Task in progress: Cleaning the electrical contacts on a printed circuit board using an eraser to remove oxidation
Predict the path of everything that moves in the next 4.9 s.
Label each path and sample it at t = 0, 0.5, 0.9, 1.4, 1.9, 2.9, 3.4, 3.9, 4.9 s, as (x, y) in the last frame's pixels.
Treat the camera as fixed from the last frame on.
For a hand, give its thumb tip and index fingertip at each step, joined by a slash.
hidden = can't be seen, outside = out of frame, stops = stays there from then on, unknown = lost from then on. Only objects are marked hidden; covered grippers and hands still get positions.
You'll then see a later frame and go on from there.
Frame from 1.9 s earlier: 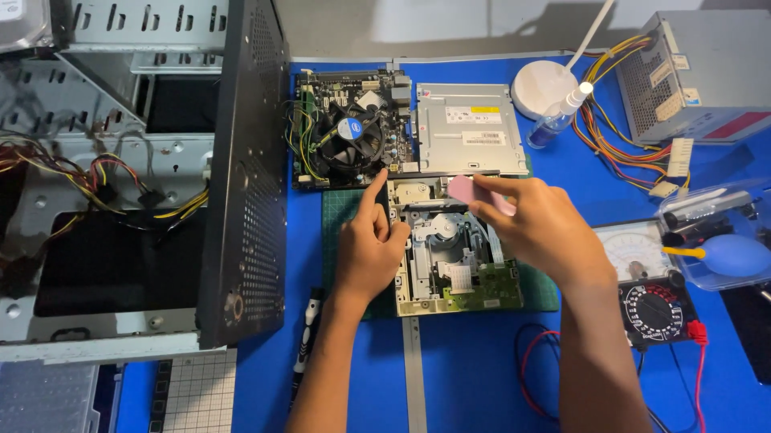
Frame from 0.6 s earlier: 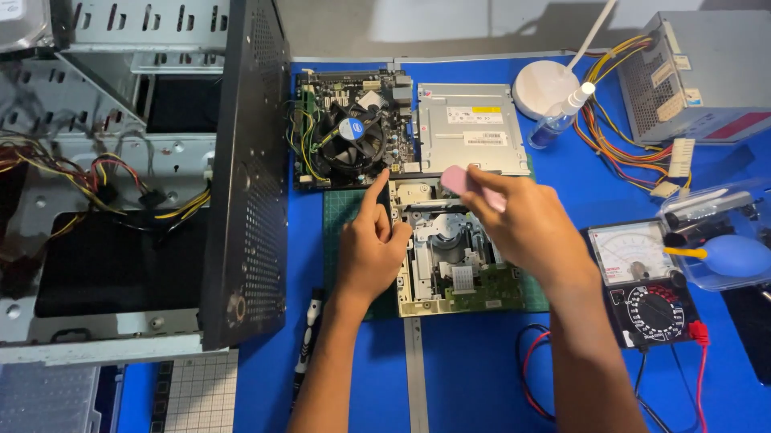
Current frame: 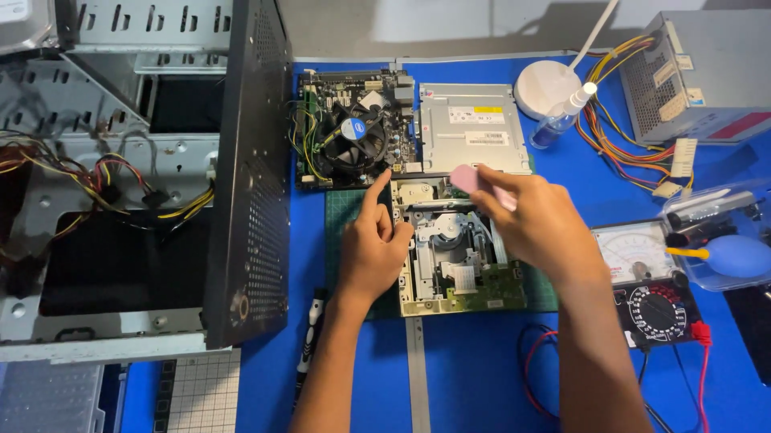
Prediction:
pink cleaning brush: (481, 186) (477, 186) (467, 188) (493, 184) (500, 186) (507, 191) (514, 188) stops
right hand: (477, 194)/(475, 167) (473, 195)/(473, 171) (462, 190)/(461, 165) (488, 193)/(490, 169) (495, 192)/(496, 169) (501, 199)/(502, 178) (507, 194)/(512, 174) (510, 194)/(513, 180) (508, 192)/(507, 185)

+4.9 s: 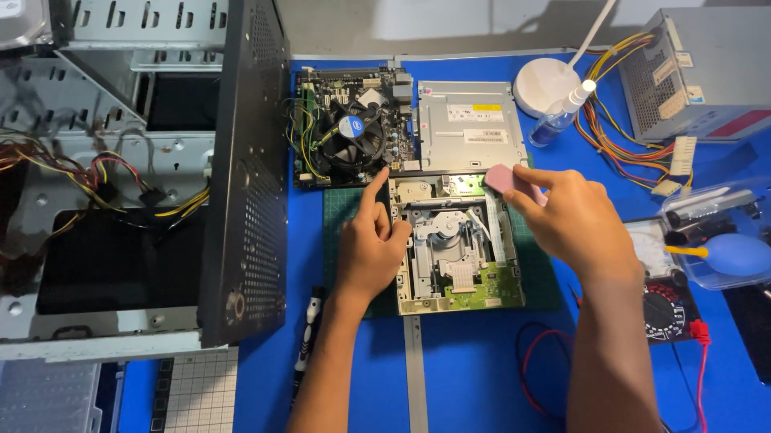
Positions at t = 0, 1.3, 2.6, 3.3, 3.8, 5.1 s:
pink cleaning brush: (514, 185) (472, 186) (479, 192) (503, 189) (501, 187) (481, 194)
right hand: (506, 190)/(505, 183) (464, 192)/(467, 168) (469, 197)/(472, 175) (493, 198)/(498, 176) (492, 195)/(493, 170) (475, 197)/(472, 176)

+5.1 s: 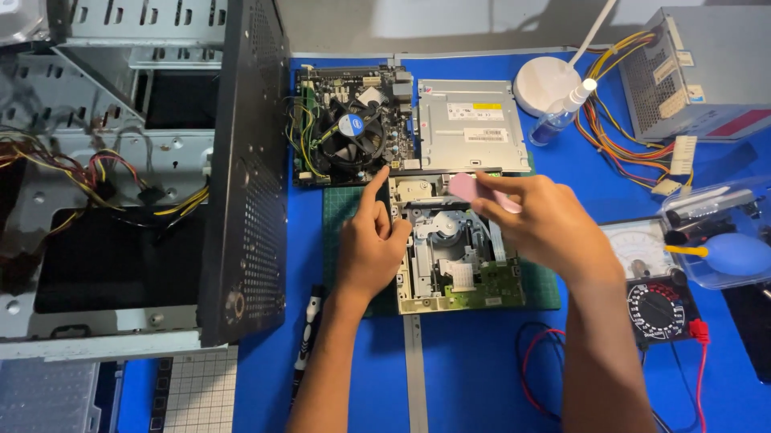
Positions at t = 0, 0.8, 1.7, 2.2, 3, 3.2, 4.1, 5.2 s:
pink cleaning brush: (481, 192) (474, 189) (500, 182) (513, 182) (508, 183) (493, 185) (481, 189) (485, 191)
right hand: (474, 195)/(471, 174) (470, 195)/(466, 171) (495, 191)/(498, 167) (507, 185)/(512, 168) (503, 190)/(506, 173) (488, 191)/(490, 165) (472, 193)/(471, 170) (476, 198)/(476, 172)

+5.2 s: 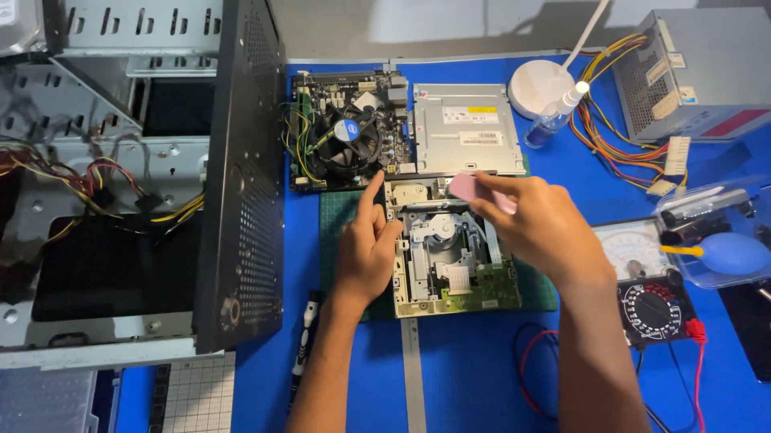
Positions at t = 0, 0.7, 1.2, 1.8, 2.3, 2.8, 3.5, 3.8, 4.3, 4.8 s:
pink cleaning brush: (481, 194) (489, 192) (500, 189) (502, 191) (500, 191) (476, 190) (473, 190) (474, 193) (493, 186) (494, 184)
right hand: (471, 201)/(471, 175) (482, 199)/(480, 174) (494, 198)/(492, 172) (492, 195)/(497, 179) (493, 199)/(493, 176) (470, 198)/(471, 174) (469, 195)/(468, 170) (467, 204)/(468, 179) (489, 197)/(489, 174) (488, 191)/(492, 168)

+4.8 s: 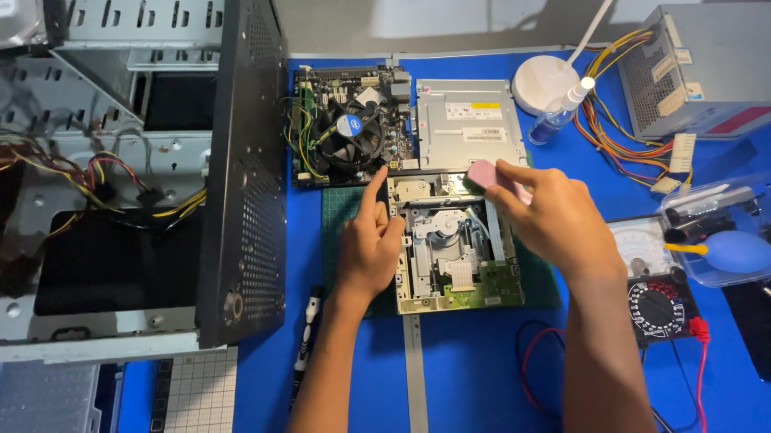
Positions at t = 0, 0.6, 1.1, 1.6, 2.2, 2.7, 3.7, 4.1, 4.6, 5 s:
pink cleaning brush: (498, 182) (481, 184) (480, 191) (507, 190) (513, 187) (508, 180) (479, 184) (480, 189) (487, 188) (491, 192)
right hand: (492, 188)/(496, 165) (475, 191)/(477, 165) (472, 198)/(472, 176) (497, 200)/(503, 177) (496, 187)/(500, 185) (504, 187)/(510, 166) (474, 193)/(474, 169) (470, 194)/(474, 171) (479, 196)/(479, 170) (486, 199)/(485, 176)

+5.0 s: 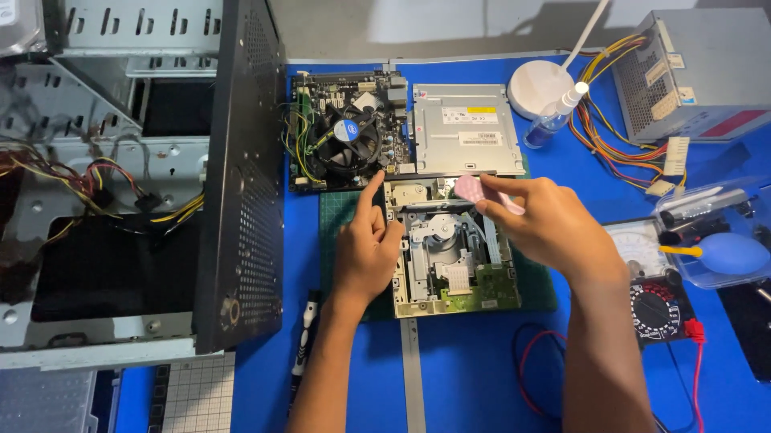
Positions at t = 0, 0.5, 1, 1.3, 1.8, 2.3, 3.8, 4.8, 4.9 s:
pink cleaning brush: (485, 195) (500, 185) (483, 187) (482, 189) (478, 196) (503, 187) (493, 183) (490, 189) (482, 192)
right hand: (481, 202)/(479, 179) (494, 193)/(496, 172) (479, 192)/(478, 166) (473, 195)/(475, 171) (472, 200)/(471, 178) (494, 197)/(498, 178) (489, 192)/(493, 173) (483, 195)/(484, 172) (474, 199)/(476, 175)

